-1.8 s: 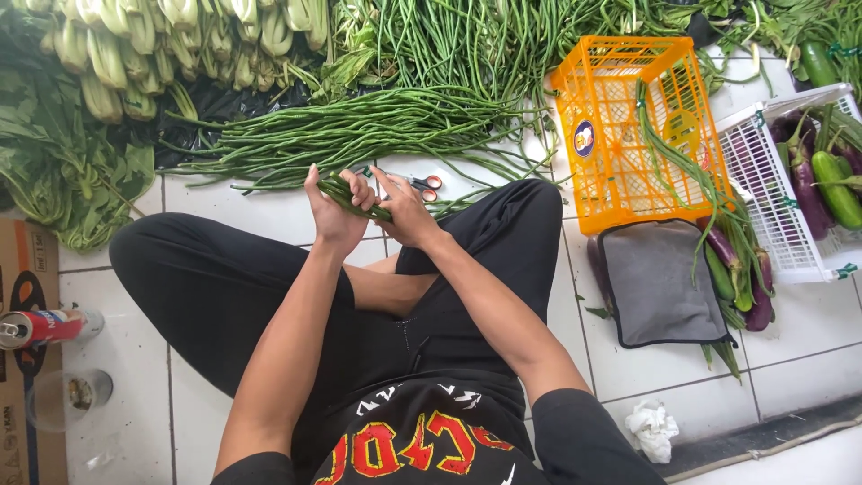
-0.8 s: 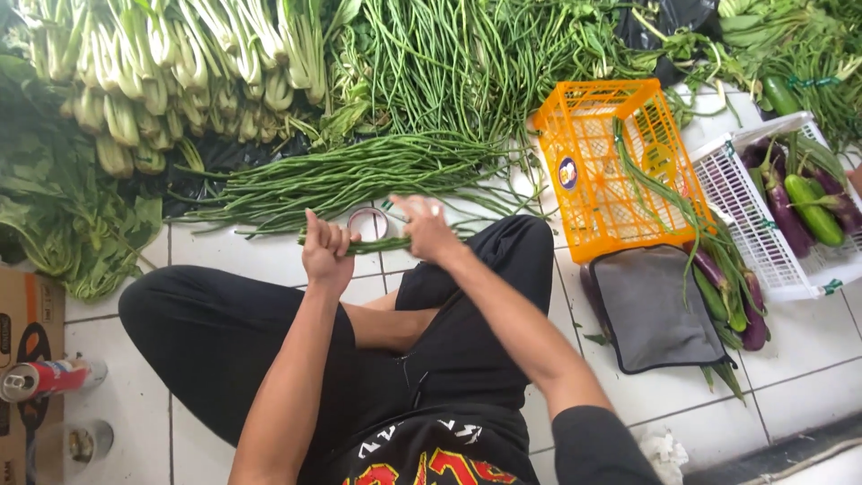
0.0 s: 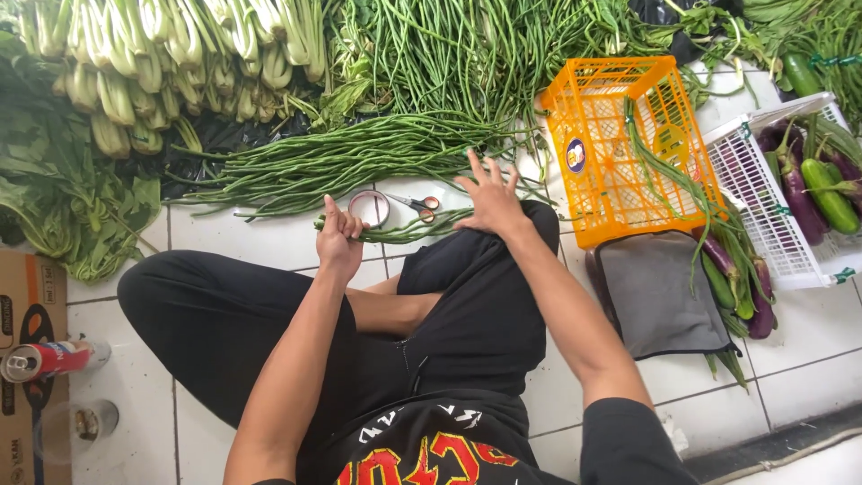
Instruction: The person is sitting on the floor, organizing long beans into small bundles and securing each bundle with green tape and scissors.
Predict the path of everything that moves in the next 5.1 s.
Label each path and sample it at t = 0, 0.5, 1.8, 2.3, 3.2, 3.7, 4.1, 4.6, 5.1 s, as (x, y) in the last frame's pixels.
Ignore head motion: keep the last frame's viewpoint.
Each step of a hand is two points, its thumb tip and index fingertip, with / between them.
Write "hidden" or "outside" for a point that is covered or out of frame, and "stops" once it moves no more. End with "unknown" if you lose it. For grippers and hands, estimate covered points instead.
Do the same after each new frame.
first bundle of long beans: (411, 232) (387, 242) (392, 233) (394, 236) (384, 244) (377, 248) (376, 245) (384, 242) (368, 237)
strip of green tape: hidden hidden hidden hidden hidden hidden hidden (367, 188) (349, 202)
left hand: (320, 200)/(334, 233) (345, 207)/(344, 241) (408, 427)/(500, 451) (319, 198)/(331, 186) (390, 232)/(384, 213) (371, 216)/(378, 208) (308, 200)/(330, 239) (290, 201)/(321, 228) (288, 203)/(320, 229)
right hand: (458, 228)/(458, 179) (369, 259)/(364, 217) (377, 234)/(383, 236) (375, 232)/(377, 233) (368, 247)/(375, 242) (368, 252)/(376, 252) (361, 249)/(367, 249) (381, 209)/(381, 194) (360, 214)/(360, 197)

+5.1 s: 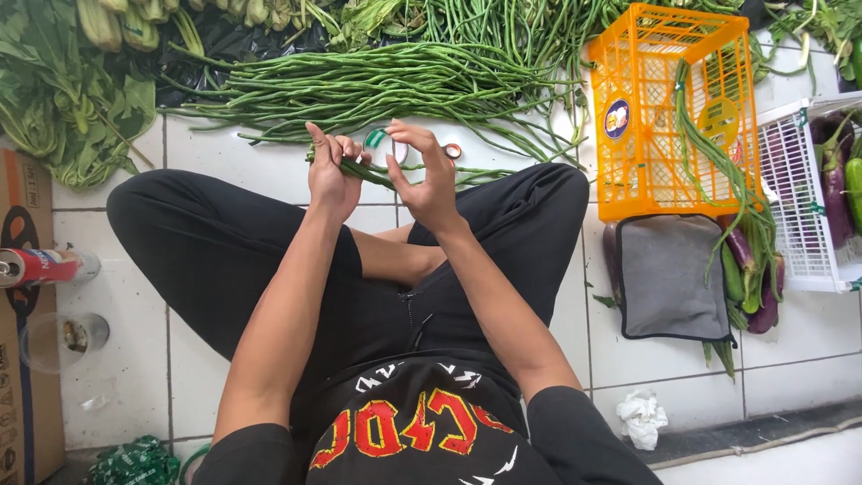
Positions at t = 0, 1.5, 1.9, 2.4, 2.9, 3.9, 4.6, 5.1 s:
first bundle of long beans: (388, 179) (380, 174) (379, 178) (379, 177) (382, 177) (414, 160) (407, 162) (396, 165)
strip of green tape: (374, 137) (353, 145) (356, 152) (354, 162) (357, 167) (405, 150) (397, 149) (384, 152)
left hand: (300, 126)/(334, 162) (310, 128)/(349, 121) (320, 130)/(364, 126) (341, 127)/(365, 162) (349, 129)/(365, 160) (383, 159)/(381, 155) (390, 156)/(379, 161) (393, 158)/(378, 170)
right hand: (386, 153)/(390, 133) (344, 171)/(367, 122) (344, 175)/(368, 119) (348, 175)/(373, 109) (349, 182)/(366, 180) (396, 153)/(396, 171) (389, 154)/(393, 163) (383, 164)/(387, 172)

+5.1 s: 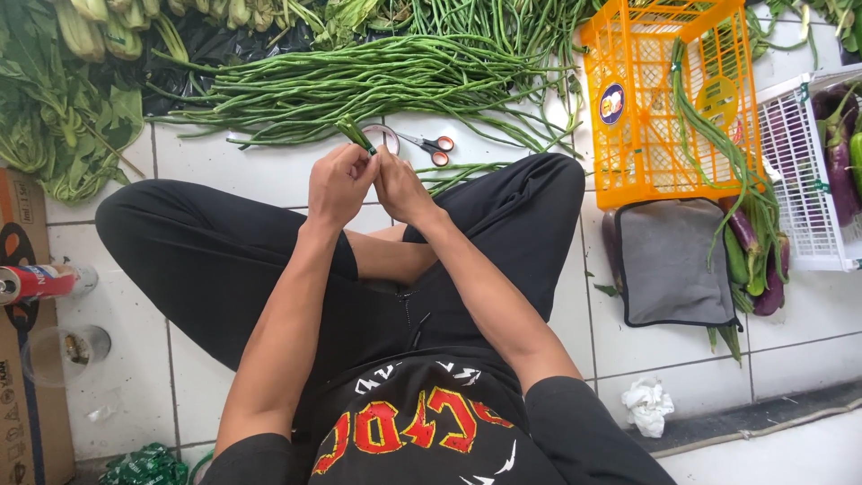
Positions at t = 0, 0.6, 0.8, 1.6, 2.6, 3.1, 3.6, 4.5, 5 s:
first bundle of long beans: (384, 162) (389, 164) (382, 167) (370, 167) (473, 94) (741, 196) (743, 170) (746, 134) (737, 138)
strip of green tape: (370, 150) (380, 154) hidden hidden hidden hidden hidden (688, 70) (685, 74)
left hand: (379, 156)/(365, 168) (371, 158)/(348, 143) (372, 158)/(365, 144) (320, 136)/(334, 137) (419, 194)/(419, 194) (457, 231)/(461, 232) (452, 202)/(452, 202) (440, 191)/(441, 193) (444, 191)/(444, 192)
right hand: (371, 162)/(375, 169) (373, 163)/(372, 167) (360, 170)/(365, 177) (362, 181)/(366, 165) (574, 23)/outside outside outside (750, 88)/(748, 45) (708, 112)/(704, 117)

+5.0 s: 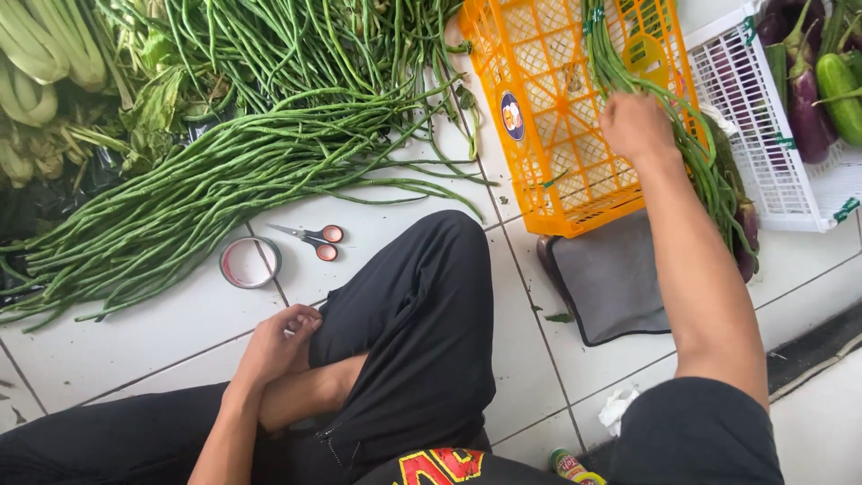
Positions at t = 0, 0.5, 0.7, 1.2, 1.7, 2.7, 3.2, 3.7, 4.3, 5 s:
first bundle of long beans: (660, 105) (650, 121) stops
second bundle of long beans: hidden hidden hidden hidden hidden (159, 282) (119, 286) (106, 319) (121, 320) (187, 295)
roll of tape: (250, 261) (250, 261) (250, 261) (263, 287) (244, 315) stops
left hand: (314, 326)/(318, 322) (316, 332)/(317, 322) (308, 354)/(312, 339) (263, 345)/(254, 327) (203, 297)/(193, 282) (77, 310)/(115, 309) (45, 324)/(111, 291) (45, 328)/(35, 321) (52, 316)/(71, 323) (103, 312)/(125, 305)
right hand: (612, 115)/(610, 119) (607, 165)/(613, 160) (534, 182)/(531, 176) (290, 296)/(288, 279) (213, 286)/(183, 271) (141, 298)/(134, 284) (104, 292)/(104, 290) (110, 335)/(98, 322) (111, 328)/(120, 322) (152, 258)/(146, 252)

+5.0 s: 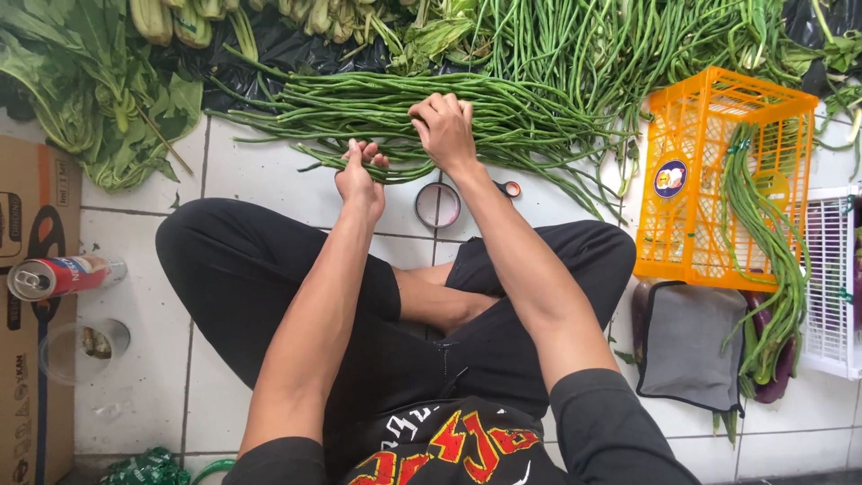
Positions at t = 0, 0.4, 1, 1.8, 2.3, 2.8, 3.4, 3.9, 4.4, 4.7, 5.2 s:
second bundle of long beans: (404, 164) (414, 148) (455, 128) (477, 226) (467, 232) (469, 235) (468, 237) (460, 233) (464, 232) (472, 234) (475, 235)
left hand: (347, 142)/(359, 147) (346, 118)/(368, 124) (395, 94)/(410, 128) (455, 156)/(454, 187) (431, 163)/(427, 189) (438, 166)/(432, 188) (436, 167)/(435, 187) (429, 164)/(427, 186) (423, 159)/(428, 180) stops
right hand: (414, 120)/(412, 114) (430, 141)/(425, 139) (477, 122)/(470, 114) (517, 213)/(521, 174) (502, 165)/(500, 149) (524, 174)/(535, 152) (527, 168)/(533, 158) (415, 147)/(407, 129) (529, 174)/(532, 167) (553, 181)/(562, 178) (585, 178)/(599, 156)

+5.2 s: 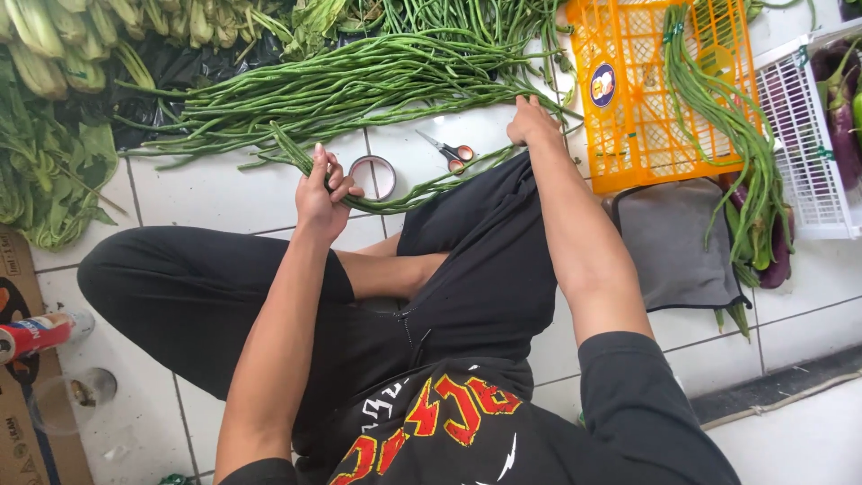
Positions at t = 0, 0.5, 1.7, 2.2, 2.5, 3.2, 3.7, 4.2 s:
second bundle of long beans: (393, 206) (396, 205) (357, 203) (352, 212) (357, 233) (372, 228) stops
left hand: (312, 146)/(329, 161) (310, 145)/(327, 161) (313, 165)/(337, 138) (297, 159)/(317, 155) (346, 176)/(358, 182) (355, 176)/(358, 159) (333, 166)/(335, 154) (347, 171)/(340, 155)
right hand: (512, 124)/(522, 99) (535, 137)/(544, 126) (343, 206)/(344, 193) (346, 212)/(344, 202) (354, 174)/(348, 153) (422, 127)/(418, 117) (459, 157)/(461, 149) (445, 152)/(442, 136)

